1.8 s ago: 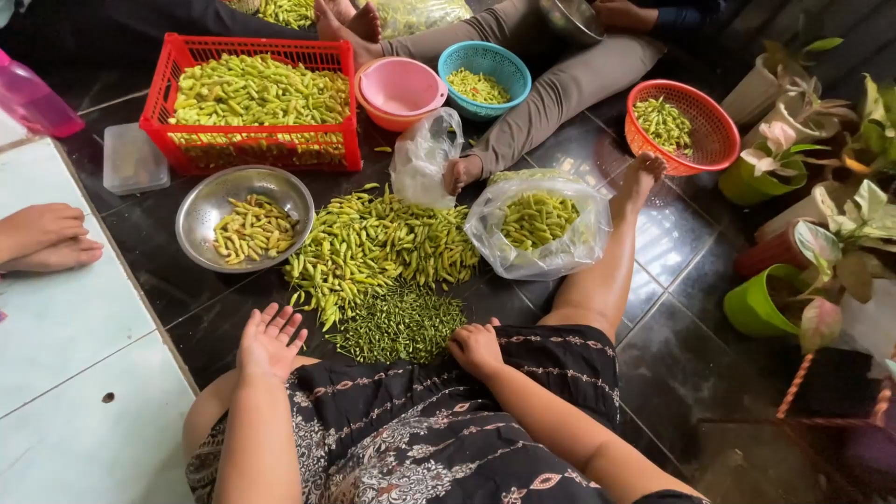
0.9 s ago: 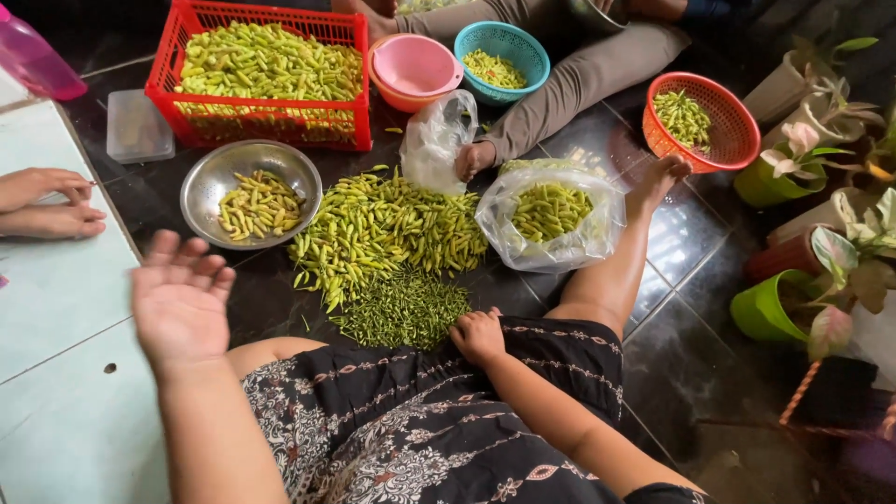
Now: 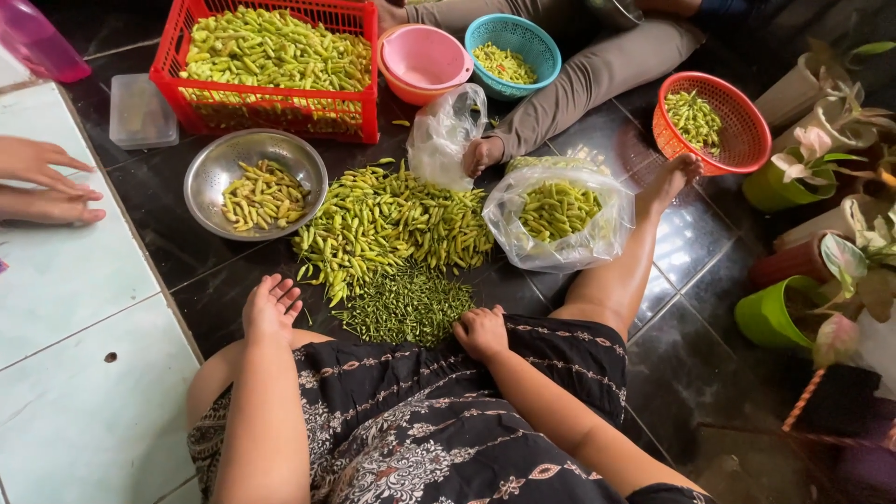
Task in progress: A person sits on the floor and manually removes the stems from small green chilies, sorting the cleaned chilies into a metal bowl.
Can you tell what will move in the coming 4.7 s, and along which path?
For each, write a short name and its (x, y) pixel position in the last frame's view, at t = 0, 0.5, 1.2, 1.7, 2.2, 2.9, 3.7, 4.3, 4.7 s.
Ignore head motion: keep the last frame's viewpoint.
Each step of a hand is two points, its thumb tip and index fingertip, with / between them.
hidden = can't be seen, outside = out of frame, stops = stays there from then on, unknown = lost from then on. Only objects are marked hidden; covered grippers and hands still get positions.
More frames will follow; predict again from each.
left hand: (265, 275)/(277, 275) (276, 259)/(280, 263) (295, 246)/(292, 254) (325, 255)/(303, 257) (314, 243)/(296, 247) (294, 227)/(270, 235) (293, 223)/(284, 236) (282, 229)/(317, 224) (321, 239)/(331, 225)
right hand: (451, 325)/(465, 327) (452, 328)/(466, 330) (371, 248)/(373, 237) (359, 229)/(359, 200) (351, 229)/(354, 202) (316, 223)/(317, 203) (332, 191)/(329, 190) (325, 213)/(324, 214) (332, 238)/(327, 227)

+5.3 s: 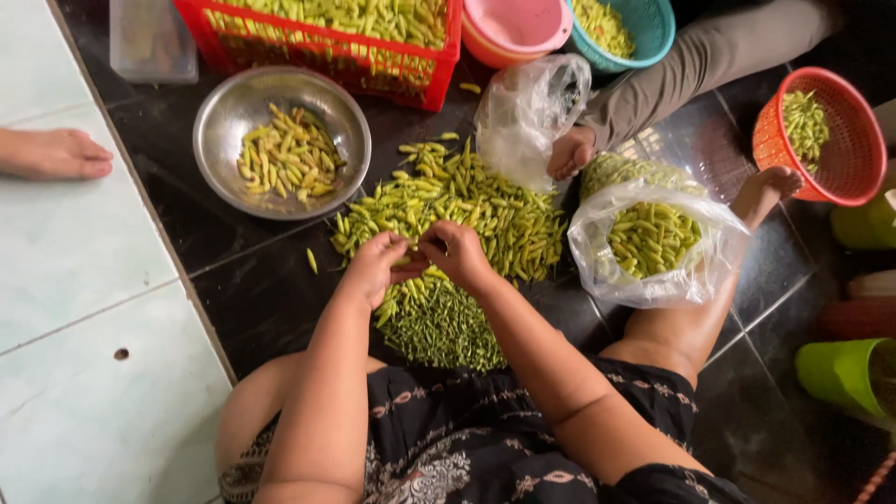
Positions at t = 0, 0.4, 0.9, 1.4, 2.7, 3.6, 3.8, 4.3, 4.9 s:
handful of green chilies: (410, 253) (415, 259) (394, 244) (389, 250) (390, 249) (452, 311) (456, 312) (459, 317) (430, 295)
left hand: (404, 244)/(409, 242) (414, 247)/(416, 249) (392, 233)/(395, 231) (385, 246)/(389, 234) (368, 219)/(395, 228) (467, 290)/(465, 298) (470, 289)/(469, 298) (471, 289)/(470, 299) (430, 269)/(437, 279)
right hand: (419, 244)/(422, 244) (432, 242)/(437, 245) (473, 203)/(476, 203) (460, 93)/(467, 96) (453, 159)/(452, 152) (471, 292)/(474, 295) (479, 290)/(483, 298) (488, 290)/(496, 305) (483, 287)/(484, 279)

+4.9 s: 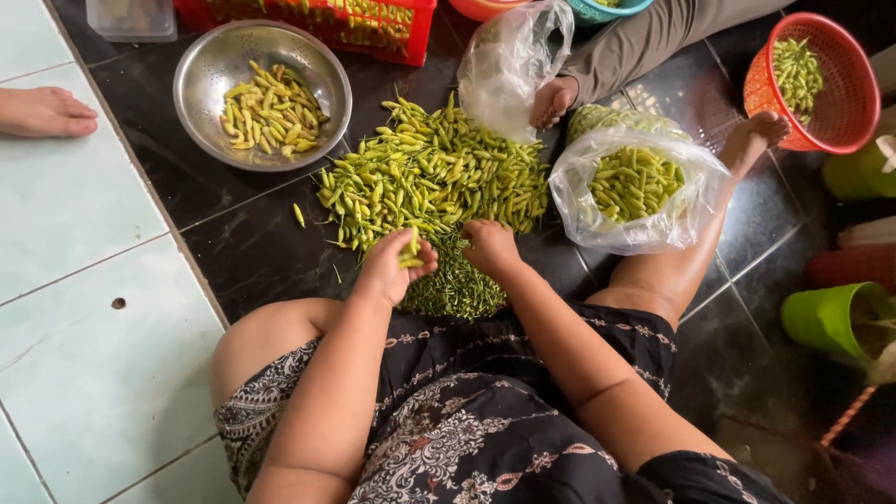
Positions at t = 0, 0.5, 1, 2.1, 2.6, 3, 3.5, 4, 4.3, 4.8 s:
handful of green chilies: (410, 252) (384, 236) (375, 238) (417, 245) (423, 253) (416, 244) (386, 243) (421, 247) stops
left hand: (409, 226)/(417, 235) (367, 210)/(385, 213) (363, 215)/(373, 218) (419, 218)/(425, 228) (444, 256)/(442, 254) (420, 229)/(421, 227) (384, 218)/(388, 219) (435, 235)/(430, 236) (440, 248)/(435, 245) (434, 249)/(433, 247)
right hand: (466, 247)/(467, 239) (413, 200)/(420, 201) (411, 204)/(416, 199) (433, 214)/(435, 214) (446, 241)/(454, 247) (469, 251)/(468, 245) (424, 210)/(429, 199) (440, 236)/(440, 227) (442, 243)/(447, 246) (441, 236)/(452, 247)

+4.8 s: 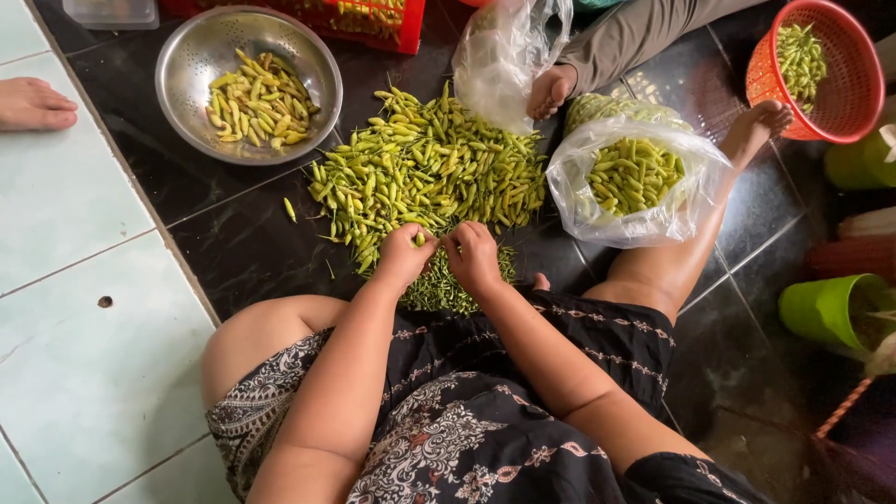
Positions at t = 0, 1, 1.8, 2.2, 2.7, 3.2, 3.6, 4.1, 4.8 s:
handful of green chilies: (420, 239) (362, 224) (390, 226) (393, 232) (391, 228) (353, 218) (345, 213) (392, 233) hidden
left hand: (435, 245)/(434, 243) (355, 192)/(360, 192) (400, 212)/(398, 210) (413, 225)/(409, 223) (412, 224)/(406, 228) (356, 201)/(365, 196) (310, 188)/(345, 191) (374, 206)/(399, 212) (570, 161)/(528, 158)
right hand: (443, 232)/(454, 244) (413, 215)/(416, 215) (420, 214)/(424, 216) (418, 213)/(426, 217) (432, 200)/(434, 209) (387, 267)/(388, 260) (393, 231)/(395, 222) (476, 260)/(472, 260) (632, 216)/(684, 224)

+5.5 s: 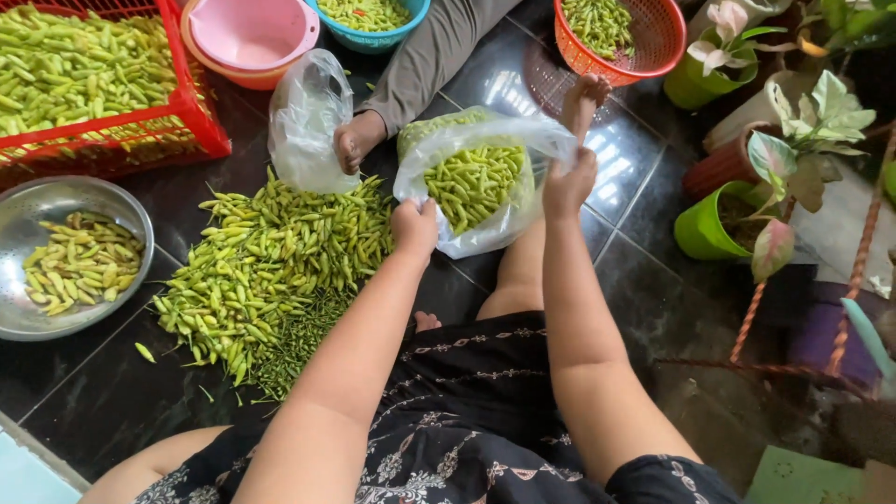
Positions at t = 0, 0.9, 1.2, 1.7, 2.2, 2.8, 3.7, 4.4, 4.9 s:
clear plastic bag of green chilies: (477, 182) (480, 191) (498, 181) stops
handful of green chilies: hidden hidden hidden hidden hidden hidden (326, 357) (324, 358) (282, 356)
left hand: (428, 200)/(428, 210) (308, 303)/(310, 290) (187, 344)/(196, 341) (220, 325)/(222, 323) (197, 323)/(201, 325) (215, 328)/(220, 328) (325, 351)/(323, 352) (332, 357)/(328, 354) (289, 345)/(287, 342)
right hand: (553, 155)/(576, 149) (512, 190)/(510, 190) (454, 253)/(453, 246) (490, 194)/(486, 187) (359, 301)/(358, 299) (314, 273)/(321, 272) (326, 363)/(326, 354) (330, 355)/(333, 359) (362, 337)/(359, 335)

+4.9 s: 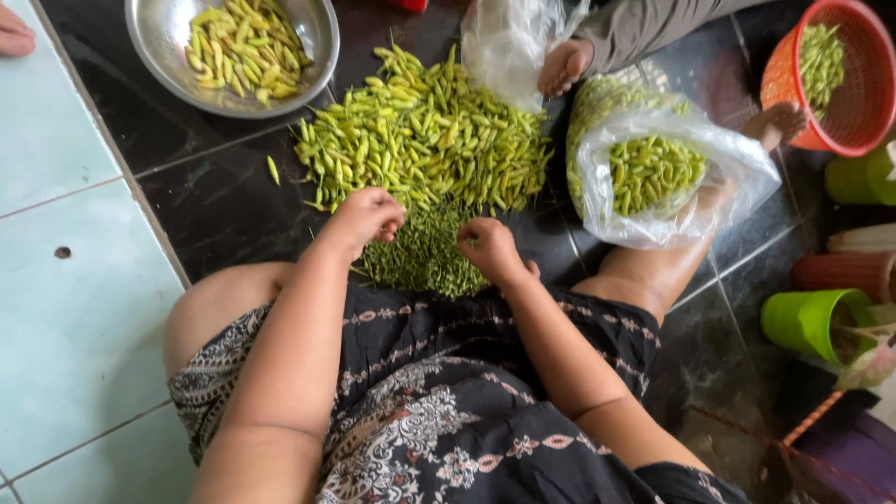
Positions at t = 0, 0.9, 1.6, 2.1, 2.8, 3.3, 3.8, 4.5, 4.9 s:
handful of green chilies: (391, 221) (367, 187) (397, 202) (332, 172) (319, 169) (321, 167) (342, 182) (369, 181) (363, 174)
left hand: (402, 215)/(400, 210) (383, 184)/(384, 181) (413, 212)/(408, 215) (331, 151)/(333, 155) (307, 143)/(310, 147) (309, 142)/(312, 147) (344, 153)/(342, 161) (388, 189)/(385, 179) (380, 181)/(376, 168)
right hand: (461, 241)/(460, 238) (438, 180)/(440, 176) (417, 199)/(421, 204) (442, 225)/(444, 204) (353, 198)/(358, 200) (345, 208)/(343, 208) (381, 186)/(379, 177) (396, 180)/(397, 182) (426, 176)/(428, 184)

